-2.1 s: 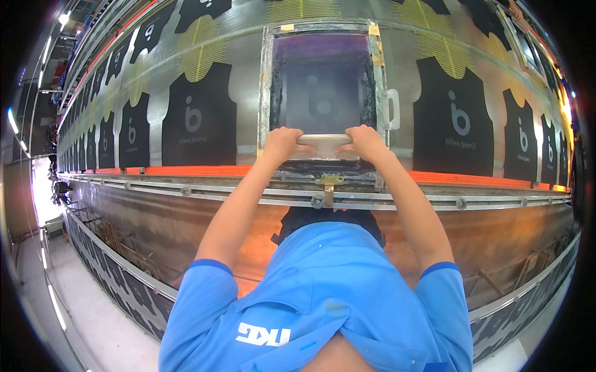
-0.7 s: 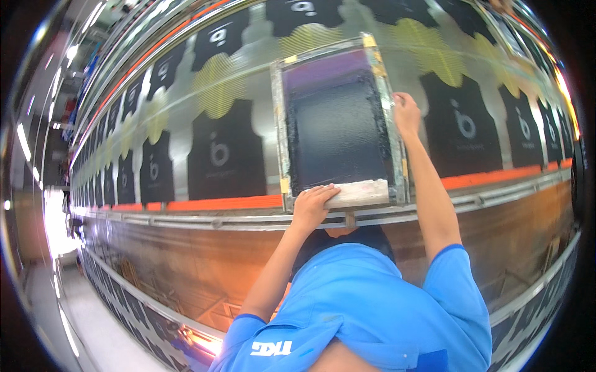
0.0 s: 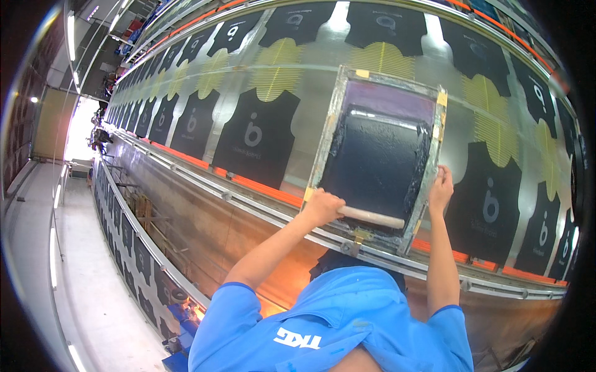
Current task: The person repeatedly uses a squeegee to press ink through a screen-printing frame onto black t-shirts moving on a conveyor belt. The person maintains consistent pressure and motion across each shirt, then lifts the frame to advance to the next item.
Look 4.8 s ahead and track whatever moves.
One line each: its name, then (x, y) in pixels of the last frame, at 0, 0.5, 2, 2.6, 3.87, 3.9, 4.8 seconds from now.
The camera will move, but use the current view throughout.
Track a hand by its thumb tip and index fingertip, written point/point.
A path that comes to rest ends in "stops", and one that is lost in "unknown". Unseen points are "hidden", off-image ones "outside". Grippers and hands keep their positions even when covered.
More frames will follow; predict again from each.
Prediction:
wooden-handled squeegee: (361, 215) (390, 124) (400, 113) (368, 215) (368, 214) (369, 210) (390, 171)
metal screen-printing frame: (380, 156) (380, 158) (380, 158) (380, 158) (380, 158) (380, 158) (393, 157)
left hand: (339, 217)/(337, 210) (368, 129)/(365, 119) (374, 121)/(373, 109) (344, 211)/(344, 206) (345, 212)/(344, 204) (346, 210)/(344, 201) (367, 174)/(378, 167)
right hand: (441, 171)/(440, 168) (433, 145)/(441, 128) (417, 128)/(430, 121) (392, 226)/(396, 219) (391, 223)/(397, 211) (391, 219)/(399, 205) (448, 160)/(445, 158)

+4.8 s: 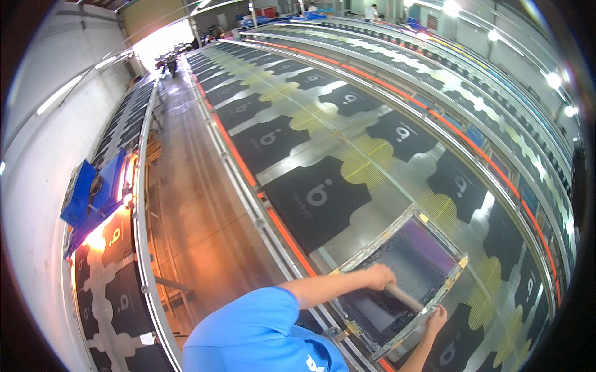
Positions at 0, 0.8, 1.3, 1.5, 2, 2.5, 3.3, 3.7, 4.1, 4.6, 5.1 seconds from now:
wooden-handled squeegee: (399, 293) (325, 260) (298, 223) (295, 221) (293, 221) (290, 215) (287, 215) (288, 214) (288, 204) (303, 161) (308, 170)
metal screen-printing frame: (399, 284) (360, 233) (333, 200) (331, 198) (329, 203) (324, 193) stops
left hand: (381, 285)/(392, 285) (308, 253)/(317, 250) (284, 216)/(291, 215) (282, 214)/(288, 213) (282, 216)/(287, 214) (280, 210)/(285, 208) (282, 208)/(288, 206) (277, 208)/(282, 207) (273, 200)/(280, 197) (294, 169)/(293, 165) (298, 180)/(294, 177)
right hand: (439, 307)/(438, 305) (405, 258)/(406, 259) (371, 227)/(373, 230) (367, 225)/(370, 229) (363, 231)/(363, 235) (307, 116)/(309, 117) (188, 93)/(196, 105) (178, 188)/(179, 180) (257, 209)/(259, 204) (335, 218)/(333, 218) (344, 224)/(342, 224)

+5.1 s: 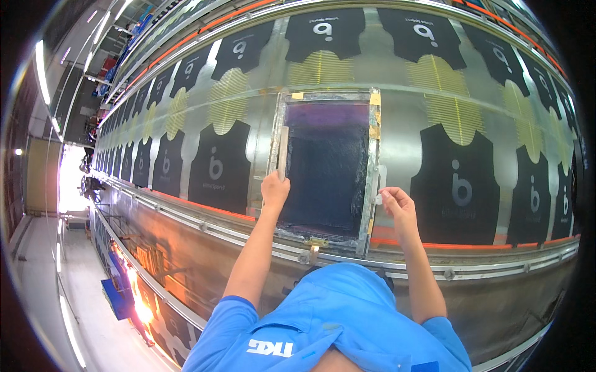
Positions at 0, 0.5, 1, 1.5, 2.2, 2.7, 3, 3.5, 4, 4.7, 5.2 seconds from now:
wooden-handled squeegee: (282, 158) (295, 178) (304, 192) (296, 182) (284, 187) (309, 140) (332, 123) (334, 130) (319, 214) (340, 118) (325, 205)
left hand: (285, 178)/(278, 177) (287, 200)/(282, 188) (296, 212)/(291, 203) (290, 203)/(284, 193) (278, 208)/(272, 201) (292, 154)/(291, 143) (312, 128)/(316, 118) (313, 138)/(311, 128) (297, 216)/(298, 210) (318, 130)/(314, 120) (303, 209)/(303, 202)
right hand: (384, 193)/(380, 192) (373, 158)/(377, 149) (384, 154)/(383, 152) (387, 155)/(385, 151) (386, 156)/(390, 156) (385, 165)/(389, 161) (362, 130)/(364, 111) (356, 140)/(366, 129) (343, 221)/(346, 214) (359, 129)/(364, 108) (349, 212)/(351, 204)

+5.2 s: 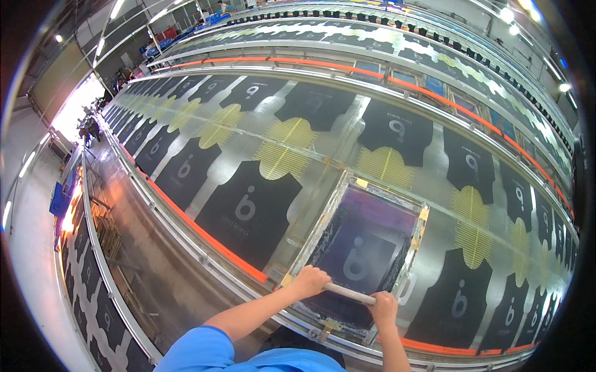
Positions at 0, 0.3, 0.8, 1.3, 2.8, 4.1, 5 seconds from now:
wooden-handled squeegee: (347, 293) (349, 281) (384, 220) (351, 286) (374, 225) (238, 249) (270, 230)
metal screen-printing frame: (360, 253) (360, 253) (360, 253) (360, 253) (355, 255) (272, 210) (267, 211)
left hand: (324, 289)/(326, 284) (327, 280)/(327, 272) (361, 221)/(361, 211) (328, 281)/(328, 275) (359, 227)/(365, 217) (219, 245)/(228, 242) (274, 213)/(279, 221)
right hand: (367, 305)/(372, 298) (367, 293)/(379, 286) (397, 233)/(408, 227) (369, 297)/(377, 292) (414, 265)/(411, 263) (315, 221)/(323, 222) (316, 224)/(312, 224)

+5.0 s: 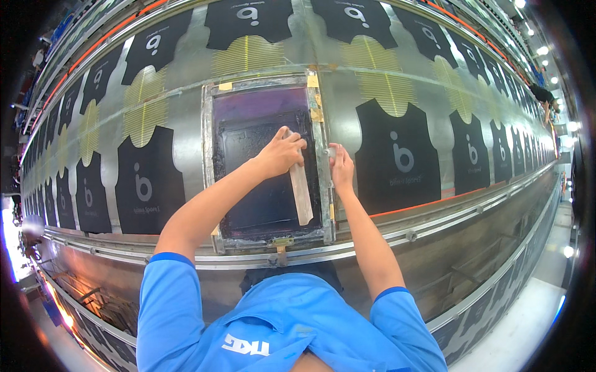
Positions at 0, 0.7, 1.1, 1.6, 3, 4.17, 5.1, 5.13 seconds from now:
wooden-handled squeegee: (298, 181) (271, 107) (273, 161) (270, 172) (272, 126) (280, 205) (268, 132) (270, 133)
left hand: (289, 162)/(300, 167) (247, 119)/(249, 105) (252, 173)/(246, 165) (249, 183)/(241, 178) (248, 137)/(242, 131) (269, 215)/(257, 206) (247, 144)/(250, 132) (246, 147)/(250, 136)
right hand: (340, 146)/(330, 148) (295, 113)/(300, 97) (297, 167)/(305, 153) (296, 176)/(304, 165) (294, 131)/(305, 119) (294, 211)/(299, 198) (333, 150)/(332, 145) (333, 146)/(333, 142)

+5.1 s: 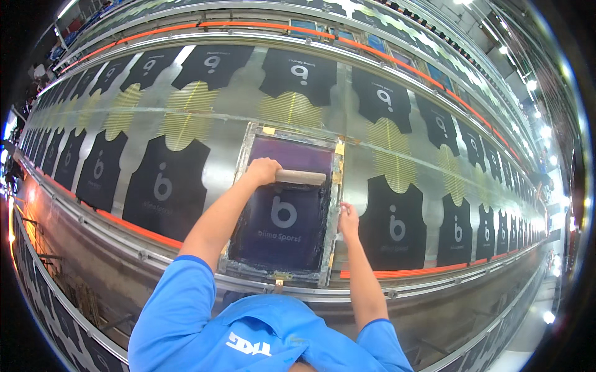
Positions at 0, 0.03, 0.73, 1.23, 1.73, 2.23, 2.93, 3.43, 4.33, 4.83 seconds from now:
wooden-handled squeegee: (294, 177) (296, 178) (242, 242) (174, 227) (186, 166) (200, 140) (179, 189) (200, 137) (190, 153) (196, 152)
metal screen-printing frame: (286, 203) (287, 199) (252, 187) (188, 176) stops
left hand: (274, 181)/(279, 171) (273, 184)/(278, 176) (228, 246)/(223, 238) (157, 228)/(157, 218) (167, 173)/(169, 166) (178, 147)/(184, 136) (161, 193)/(162, 185) (180, 143)/(183, 134) (169, 161)/(172, 152) (174, 158)/(177, 149)
right hand: (341, 207)/(342, 203) (343, 204)/(342, 201) (318, 182)/(317, 179) (238, 174)/(243, 173) (229, 182)/(236, 181) (215, 148)/(226, 135) (194, 196)/(202, 190) (213, 145)/(224, 138) (204, 162)/(215, 155) (207, 161)/(220, 154)

